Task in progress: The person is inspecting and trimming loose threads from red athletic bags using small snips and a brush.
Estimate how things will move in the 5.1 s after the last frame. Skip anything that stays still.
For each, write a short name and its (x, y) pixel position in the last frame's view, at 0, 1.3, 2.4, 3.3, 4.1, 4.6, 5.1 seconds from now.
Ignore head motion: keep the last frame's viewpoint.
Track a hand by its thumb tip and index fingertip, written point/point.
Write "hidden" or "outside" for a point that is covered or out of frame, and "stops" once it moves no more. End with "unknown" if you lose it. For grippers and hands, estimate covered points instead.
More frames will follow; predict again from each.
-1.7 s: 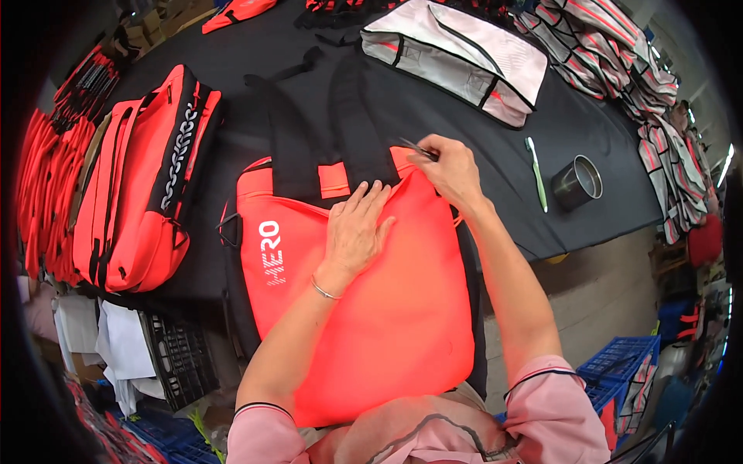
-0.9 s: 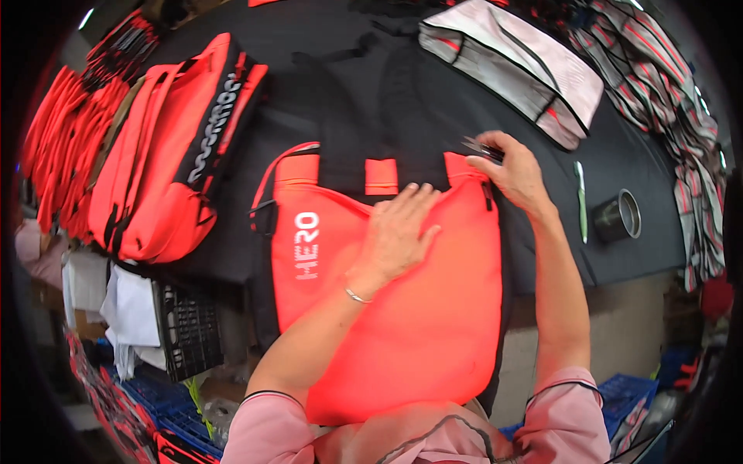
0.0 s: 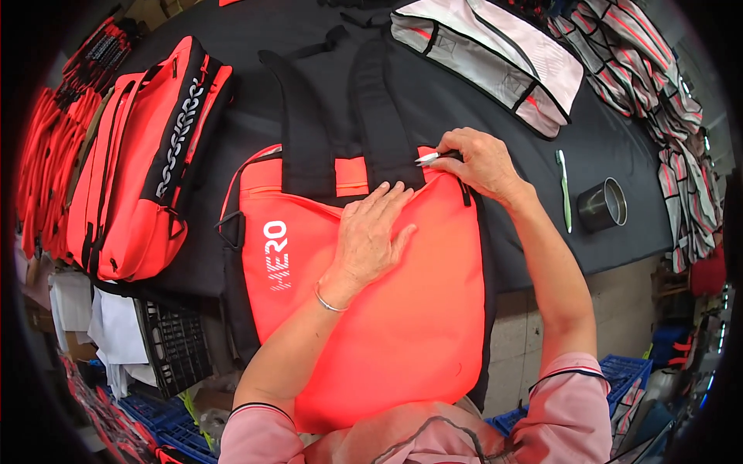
red HERO backpack: (363, 290) (377, 294) (394, 305) (361, 307) (362, 295) (360, 300) (365, 315)
small black thread snips: (438, 158) (349, 208) (364, 327) (450, 340) (438, 347) (450, 380) (459, 407)
left hand: (411, 226)/(409, 190) (214, 146)/(235, 115) (363, 336)/(363, 309) (399, 346)/(401, 332) (398, 349)/(411, 338) (385, 370)/(407, 368) (379, 411)/(375, 399)
right hand: (436, 160)/(448, 154) (345, 211)/(336, 180) (359, 344)/(369, 314) (443, 345)/(451, 332) (430, 351)/(442, 344) (450, 345)/(456, 338) (426, 392)/(425, 386)

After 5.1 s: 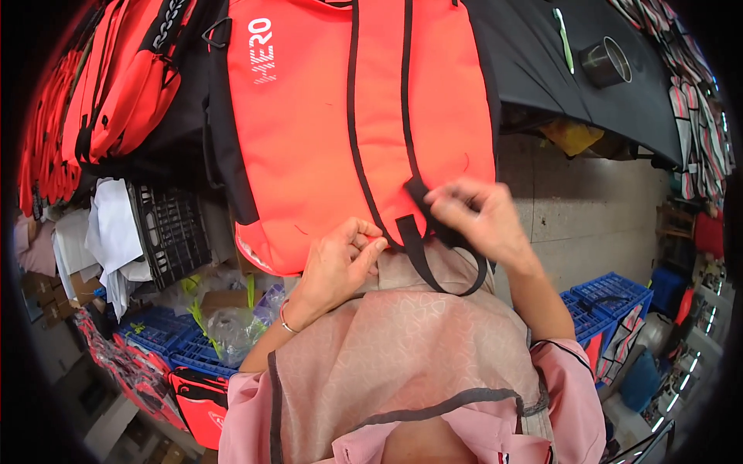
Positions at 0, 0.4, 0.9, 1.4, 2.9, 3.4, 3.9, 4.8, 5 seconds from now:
small black thread snips: (472, 237) (479, 267) (464, 209) (457, 164) (425, 166) (458, 184) (421, 214) (410, 278) (424, 268)
left hand: (379, 244)/(375, 231) (381, 230)/(370, 210) (437, 237)/(420, 191) (416, 224)/(418, 204) (391, 199)/(405, 196) (392, 184)/(401, 188) (388, 179)/(400, 185) (380, 169)/(397, 174) (406, 205)/(401, 181)
right hand: (432, 204)/(431, 202) (469, 283)/(471, 273) (438, 209)/(449, 199) (428, 165)/(434, 175) (408, 177)/(418, 158) (424, 183)/(438, 166) (439, 200)/(432, 191) (413, 280)/(402, 261) (424, 275)/(420, 251)

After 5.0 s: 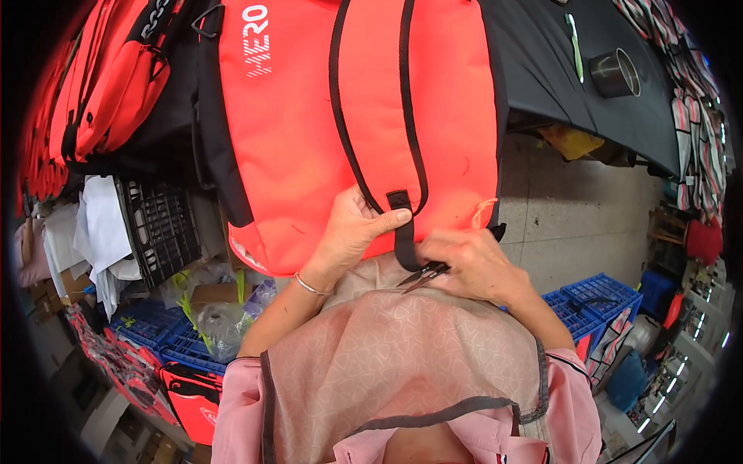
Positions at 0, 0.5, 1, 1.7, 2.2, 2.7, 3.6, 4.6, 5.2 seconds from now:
small black thread snips: (423, 276) (442, 212) (432, 208) (428, 208) (441, 200) (436, 209) (422, 230) (441, 216) (458, 253)
left hand: (407, 212)/(402, 185) (402, 208)/(402, 189) (402, 207)/(402, 188) (402, 204)/(400, 185) (404, 207)/(402, 190) (403, 209)/(403, 194) (397, 206)/(404, 189) (396, 200)/(407, 192) (404, 230)/(441, 209)
right hand: (422, 284)/(419, 258) (443, 225)/(453, 201) (442, 220)/(446, 200) (450, 221)/(442, 200) (445, 207)/(455, 197) (443, 221)/(451, 201) (433, 230)/(427, 200) (444, 226)/(456, 213) (437, 261)/(440, 246)

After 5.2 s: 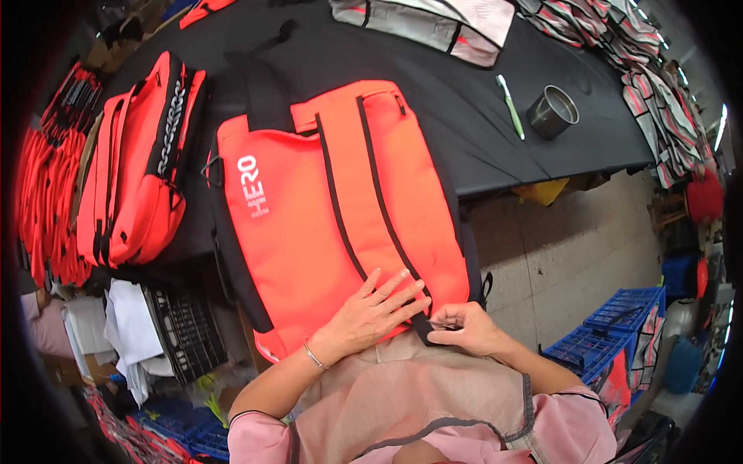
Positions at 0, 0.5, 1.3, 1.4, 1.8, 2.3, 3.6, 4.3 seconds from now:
red HERO backpack: (346, 220) (332, 219) (334, 219) (332, 220) (332, 223) (327, 231) (329, 227) (337, 229)
small black thread snips: (446, 326) (420, 273) (435, 182) (440, 159) (311, 115) (338, 154) (319, 107) (332, 96)
left hand: (397, 318)/(423, 295) (406, 280)/(400, 251) (433, 334)/(428, 311) (429, 338)/(435, 315) (267, 153)/(265, 128) (271, 184)/(269, 175) (177, 220)/(180, 220) (239, 69)/(222, 86)
right hand: (429, 337)/(430, 324) (408, 257)/(408, 240) (415, 192)/(418, 210) (419, 165)/(422, 185) (315, 114)/(319, 113) (342, 151)/(335, 142) (317, 110)/(325, 117) (312, 99)/(322, 105)

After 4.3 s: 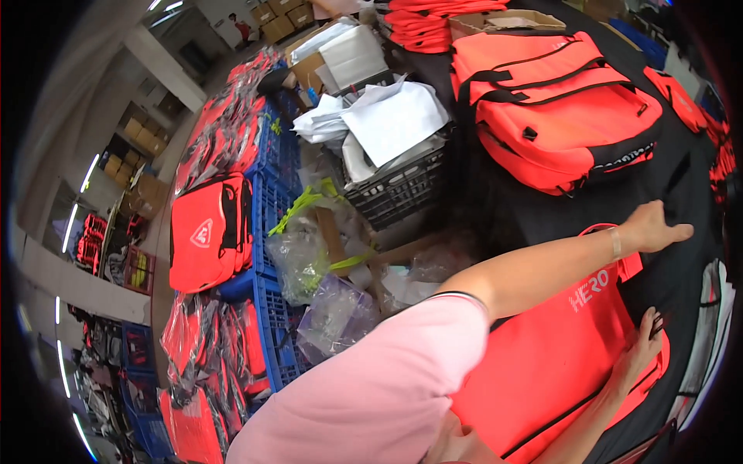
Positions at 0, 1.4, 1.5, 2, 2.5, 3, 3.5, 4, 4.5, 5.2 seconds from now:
red HERO backpack: (551, 360) (543, 356) (545, 355) (562, 351) (571, 365) (570, 363) (565, 364) (554, 371) stops
small black thread snips: (657, 326) (624, 406) (609, 392) (582, 406) (549, 420) (546, 423) (544, 429) (513, 441) (495, 450) (493, 437)
left hand: (679, 236)/(656, 204) (553, 430)/(561, 414) (555, 429)/(560, 410) (546, 399)/(558, 379) (532, 408)/(549, 401) (530, 407)/(544, 404) (503, 408)/(524, 410) (464, 417)/(478, 402) (478, 424)/(494, 405) (484, 419)/(497, 409)
right hand: (655, 308)/(649, 317) (617, 394)/(615, 397) (606, 384)/(602, 386) (587, 414)/(592, 399) (544, 425)/(553, 423) (541, 422)/(545, 421) (541, 427)/(545, 425) (503, 435)/(525, 428) (477, 442)/(510, 439) (485, 446)/(504, 445)

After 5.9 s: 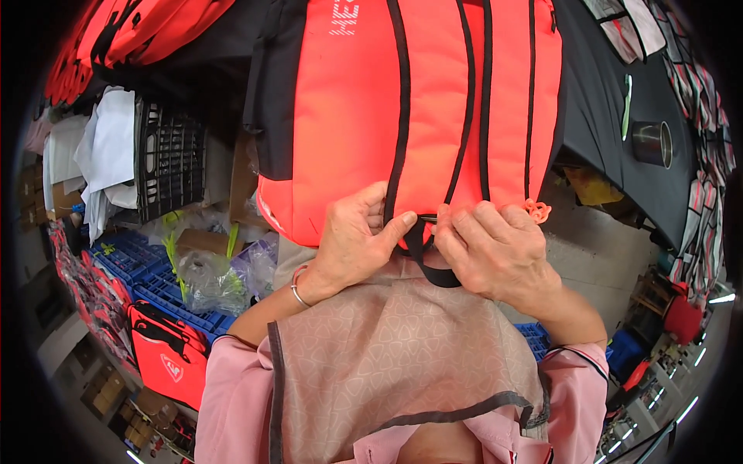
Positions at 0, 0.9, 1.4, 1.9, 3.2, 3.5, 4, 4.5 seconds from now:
red HERO backpack: (416, 99) (389, 92) (397, 93) (404, 94) (420, 100) (418, 102) (424, 94) (406, 84)
small black thread snips: (431, 217) (454, 232) (523, 199) (481, 206) (570, 187) (432, 258) (507, 154) (503, 159)
left hand: (413, 217)/(414, 196) (412, 197)/(402, 199) (435, 184)/(416, 192) (438, 180)/(429, 187) (422, 194)/(433, 185) (420, 189)/(435, 189) (426, 195)/(444, 166) (459, 196)/(456, 158)
right hand: (445, 237)/(452, 220) (439, 233)/(449, 204) (485, 192)/(488, 200) (473, 203)/(474, 195) (564, 187)/(570, 179) (438, 260)/(438, 222) (468, 162)/(465, 164) (469, 165)/(473, 160)

